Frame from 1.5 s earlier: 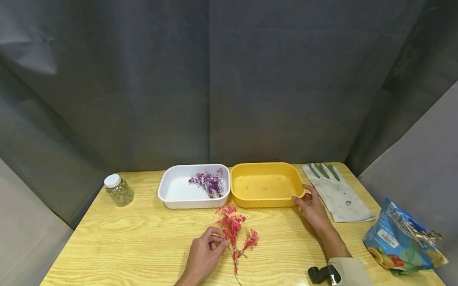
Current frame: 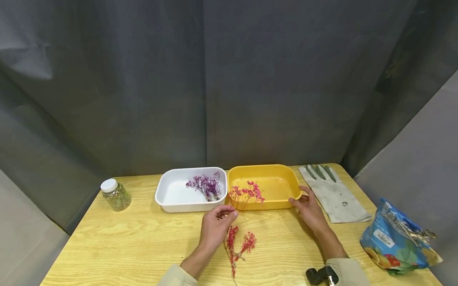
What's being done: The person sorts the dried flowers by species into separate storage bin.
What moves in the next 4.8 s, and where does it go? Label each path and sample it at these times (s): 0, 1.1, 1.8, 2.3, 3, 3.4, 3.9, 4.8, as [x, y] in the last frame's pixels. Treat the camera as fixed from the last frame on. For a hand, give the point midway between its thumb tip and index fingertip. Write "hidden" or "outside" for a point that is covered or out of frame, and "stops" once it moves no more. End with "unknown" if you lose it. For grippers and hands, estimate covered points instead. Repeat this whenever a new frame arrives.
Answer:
wide branching pink dried flower sprig: [245, 195] [250, 173] [249, 182] stops
left hand: [244, 209] [248, 184] [250, 186] [247, 199] [241, 220] [239, 233] [239, 246] [234, 244]

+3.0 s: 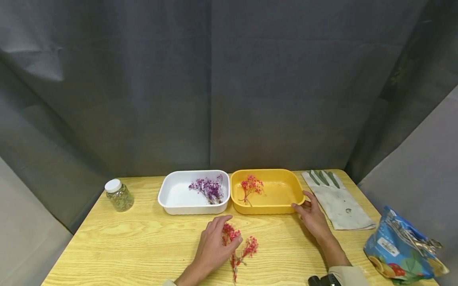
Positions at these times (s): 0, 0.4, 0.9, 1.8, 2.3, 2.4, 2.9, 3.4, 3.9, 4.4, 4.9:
long narrow pink dried flower sprig: [232, 238] [232, 238] [232, 238] [232, 238] [231, 230] [232, 229] [237, 226] [239, 216] [243, 203] [248, 195] [249, 185]
left hand: [243, 224] [241, 237] [240, 250] [235, 248] [232, 242] [232, 242] [235, 241] [244, 233] [249, 223] [254, 208] [255, 194]

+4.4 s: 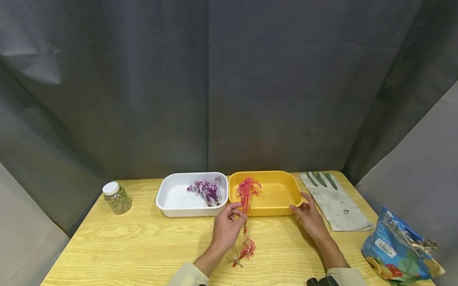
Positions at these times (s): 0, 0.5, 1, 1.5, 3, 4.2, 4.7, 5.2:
long narrow pink dried flower sprig: [245, 196] [247, 186] [252, 179] [251, 178] [253, 183] stops
left hand: [252, 209] [253, 195] [256, 187] [256, 182] [252, 217] [248, 249] [248, 249] [247, 254]

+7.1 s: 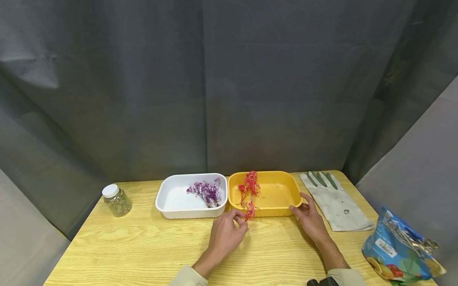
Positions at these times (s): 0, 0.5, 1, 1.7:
small pink dried flower sprig: [249, 211] [254, 200] [256, 192] [265, 202]
left hand: [251, 218] [256, 204] [258, 196] [264, 194]

